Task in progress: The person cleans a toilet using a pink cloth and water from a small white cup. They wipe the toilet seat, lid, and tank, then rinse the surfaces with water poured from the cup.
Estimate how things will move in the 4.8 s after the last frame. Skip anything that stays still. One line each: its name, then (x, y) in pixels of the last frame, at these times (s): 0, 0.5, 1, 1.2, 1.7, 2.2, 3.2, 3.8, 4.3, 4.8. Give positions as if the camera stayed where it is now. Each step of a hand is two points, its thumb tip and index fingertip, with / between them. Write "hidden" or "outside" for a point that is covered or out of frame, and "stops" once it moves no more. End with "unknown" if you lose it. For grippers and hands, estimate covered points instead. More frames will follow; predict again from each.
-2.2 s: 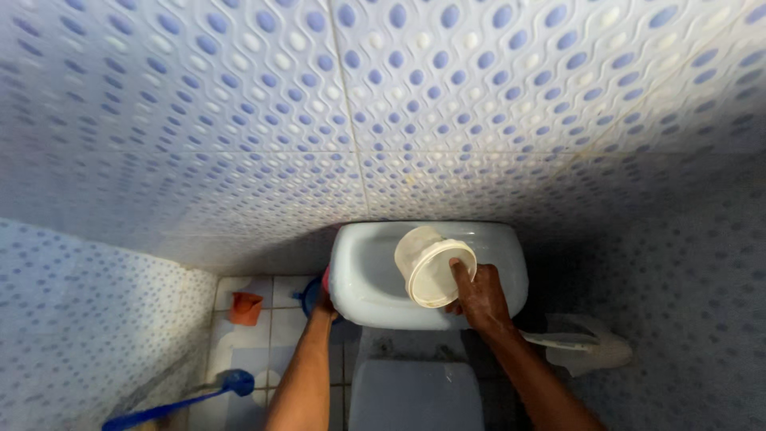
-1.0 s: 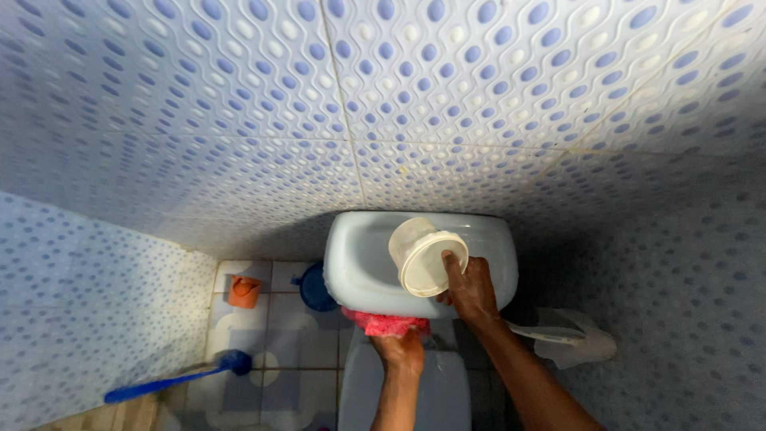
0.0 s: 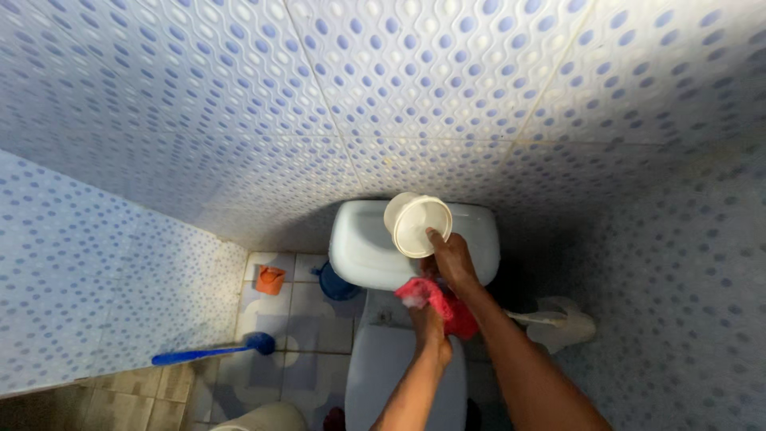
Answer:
small white plastic cup: (418, 225) (422, 205) (361, 228) (373, 215) (392, 224) (393, 227) (395, 228) (401, 229) stops
pink cloth: (433, 302) (426, 265) (463, 245) (453, 245) (489, 259) (491, 270) hidden hidden hidden hidden
left hand: (438, 290)/(429, 286) (416, 266)/(433, 255) (352, 234)/(356, 230) (357, 218)/(361, 228) (372, 228)/(373, 229) (373, 230)/(372, 232) (374, 233)/(377, 235) (378, 233)/(381, 234) (378, 235)/(382, 237) (380, 241)/(380, 235)
right hand: (430, 229)/(423, 256) (438, 219)/(436, 229) (386, 270)/(397, 250) (401, 261)/(420, 225) (484, 228)/(502, 212) (479, 239)/(493, 227) (471, 239)/(483, 233) (466, 254)/(479, 248) (459, 264)/(472, 258) (449, 268)/(463, 261)

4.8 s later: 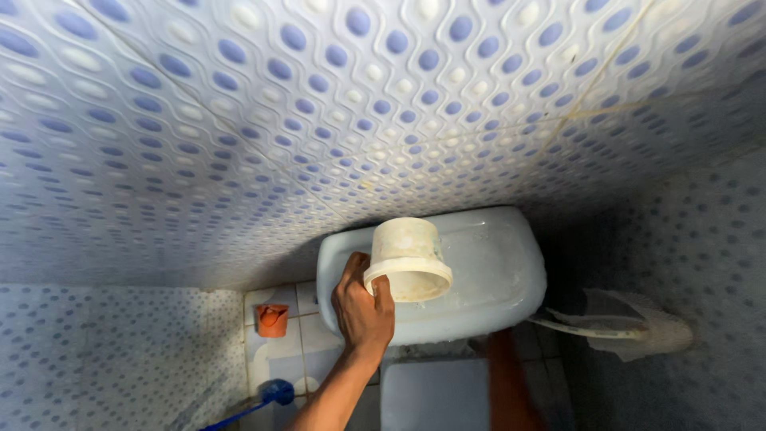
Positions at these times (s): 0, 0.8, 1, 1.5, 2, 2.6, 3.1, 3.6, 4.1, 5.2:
small white plastic cup: (407, 260) (403, 258) (403, 260) (407, 260) (410, 259) (404, 258) (400, 256) (377, 251) (382, 251) (444, 251)
pink cloth: hidden hidden hidden hidden (406, 348) hidden hidden (463, 271) (420, 337) (355, 286)
left hand: (377, 275)/(376, 264) (374, 268)/(375, 263) (374, 271)/(375, 265) (378, 270)/(375, 261) (380, 270)/(376, 260) (373, 268)/(377, 268) (367, 266)/(375, 268) (354, 266)/(368, 257) (359, 277)/(365, 262) (348, 276)/(339, 266)
right hand: (476, 278)/(491, 264) (492, 257)/(502, 246) (487, 264)/(496, 253) (493, 258)/(504, 245) (402, 308)/(416, 289) unknown

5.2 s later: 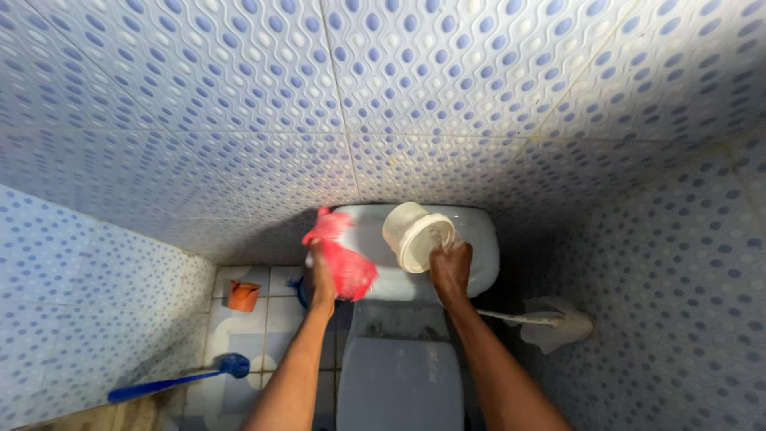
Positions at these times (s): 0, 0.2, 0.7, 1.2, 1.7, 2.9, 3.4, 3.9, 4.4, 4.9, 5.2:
small white plastic cup: (418, 237) (416, 232) (417, 237) (418, 237) (417, 243) (446, 216) (433, 201) (498, 238) (491, 238) (508, 242) (512, 244)
pink cloth: (341, 257) (328, 274) (345, 291) (362, 307) (323, 241) (361, 231) (390, 225) (370, 240) (391, 252) (443, 240) (419, 245)
left hand: (336, 249)/(327, 241) (345, 277)/(344, 276) (345, 273)/(343, 275) (382, 288)/(372, 288) (336, 235)/(329, 222) (401, 258)/(396, 225) (452, 294)/(446, 251) (384, 281)/(389, 239) (419, 296)/(427, 256) (474, 294)/(489, 267) (439, 280)/(454, 249)
right hand: (439, 243)/(436, 235) (436, 238)/(434, 231) (437, 240)/(433, 231) (438, 244)/(435, 234) (438, 247)/(437, 241) (452, 241)/(465, 238) (437, 247)/(451, 238) (484, 277)/(501, 277) (475, 280)/(496, 275) (490, 281)/(517, 278) (495, 282)/(522, 279)

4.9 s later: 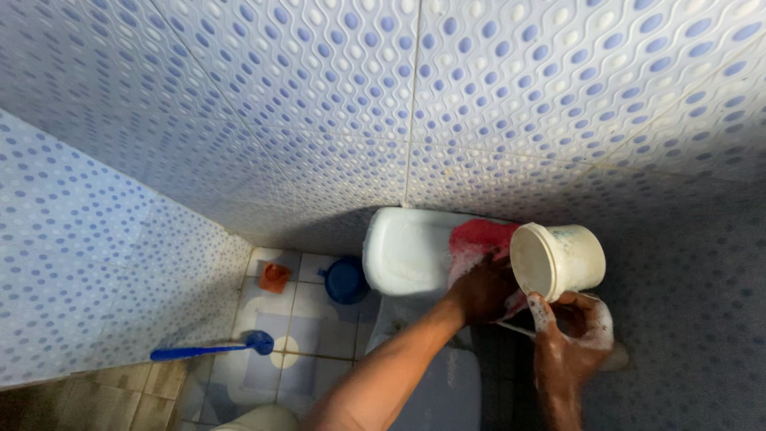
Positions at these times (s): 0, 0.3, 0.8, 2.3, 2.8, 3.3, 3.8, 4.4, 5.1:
small white plastic cup: (557, 261) (560, 264) (537, 231) hidden hidden hidden hidden hidden hidden
pink cloth: (482, 249) (462, 251) (400, 247) (396, 249) (394, 251) (427, 255) (477, 258) stops
left hand: (506, 305)/(524, 280) (475, 287)/(493, 259) (417, 278)/(423, 241) (415, 289)/(419, 248) (424, 295)/(422, 254) (400, 253)/(398, 222) (419, 267)/(378, 213) (413, 299)/(397, 217) (415, 297)/(398, 216)
right hand: (534, 297)/(561, 297) (540, 298)/(567, 299) (511, 272)/(534, 271) (212, 353)/(200, 330) (414, 298)/(413, 276) (398, 325)/(401, 278) (446, 268)/(462, 240) (446, 273)/(456, 242) (446, 265)/(466, 234)

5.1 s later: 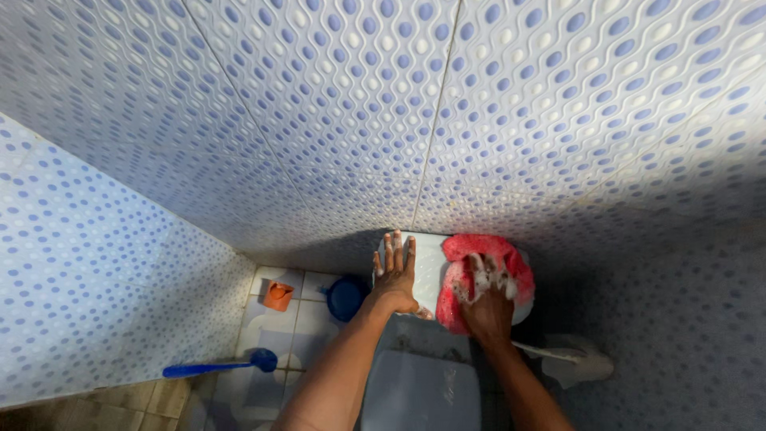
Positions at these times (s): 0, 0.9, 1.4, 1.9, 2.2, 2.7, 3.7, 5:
pink cloth: (483, 274) (494, 277) (501, 293) (496, 278) (495, 283) (502, 281) (492, 315) (424, 261)
left hand: (425, 315)/(408, 236) (427, 317)/(399, 237) (427, 319)/(399, 236) (428, 320)/(402, 238) (427, 322)/(401, 239) (428, 323)/(401, 240) (427, 324)/(400, 239) (415, 311)/(393, 272)
right hand: (456, 284)/(475, 254) (472, 267)/(481, 249) (485, 291)/(522, 285) (475, 269)/(526, 265) (475, 273)/(527, 265) (502, 265)/(515, 262) (477, 321)/(497, 304) (401, 287)/(418, 280)

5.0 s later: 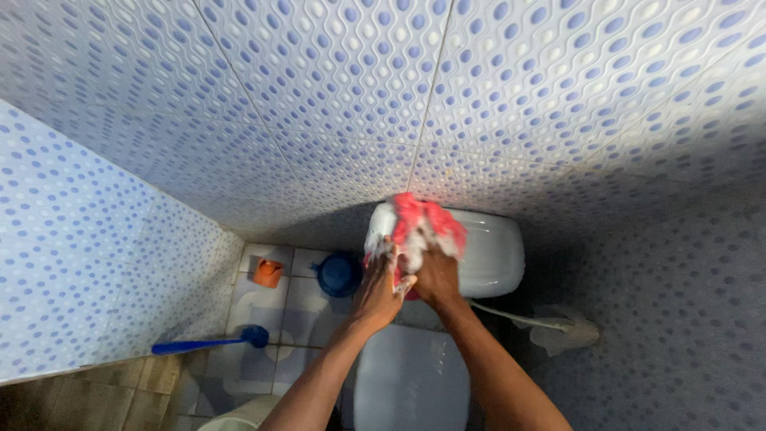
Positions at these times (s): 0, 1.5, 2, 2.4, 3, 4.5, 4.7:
pink cloth: (423, 233) (472, 287) (398, 265) (472, 284) (471, 280) outside outside
left hand: (412, 281)/(391, 242) (418, 318)/(414, 253) (365, 375)/(350, 328) (396, 356)/(388, 311) (428, 330)/(422, 289) outside outside
right hand: (399, 258)/(415, 252) (451, 317)/(468, 286) (379, 303)/(385, 277) (457, 330)/(461, 291) (454, 326)/(458, 289) outside outside

